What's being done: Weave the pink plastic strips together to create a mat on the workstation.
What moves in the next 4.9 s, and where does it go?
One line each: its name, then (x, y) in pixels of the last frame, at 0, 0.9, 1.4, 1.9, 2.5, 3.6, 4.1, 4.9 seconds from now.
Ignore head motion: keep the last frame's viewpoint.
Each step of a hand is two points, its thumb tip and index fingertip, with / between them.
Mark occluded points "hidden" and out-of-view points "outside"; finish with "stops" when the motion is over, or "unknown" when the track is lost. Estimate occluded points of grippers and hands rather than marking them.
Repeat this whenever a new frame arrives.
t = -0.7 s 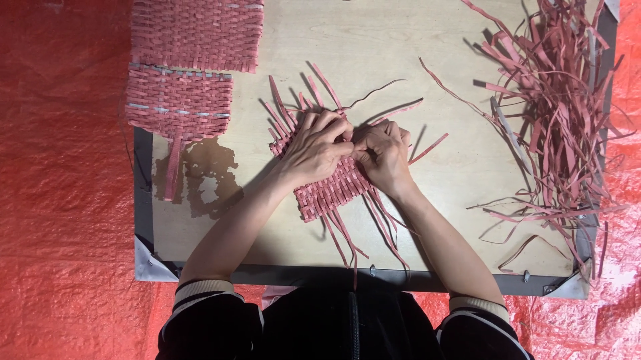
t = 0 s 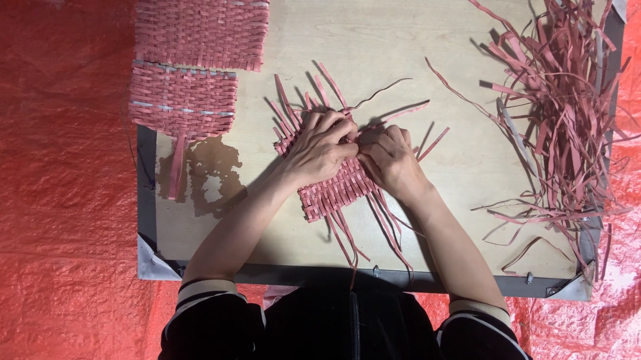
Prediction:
right hand: (358, 154)/(365, 154) (347, 155)/(364, 160) (352, 157)/(357, 157) (353, 161)/(359, 153) (357, 152)/(367, 154) (340, 159)/(354, 161) (360, 157)/(364, 152) (359, 156)/(362, 153)

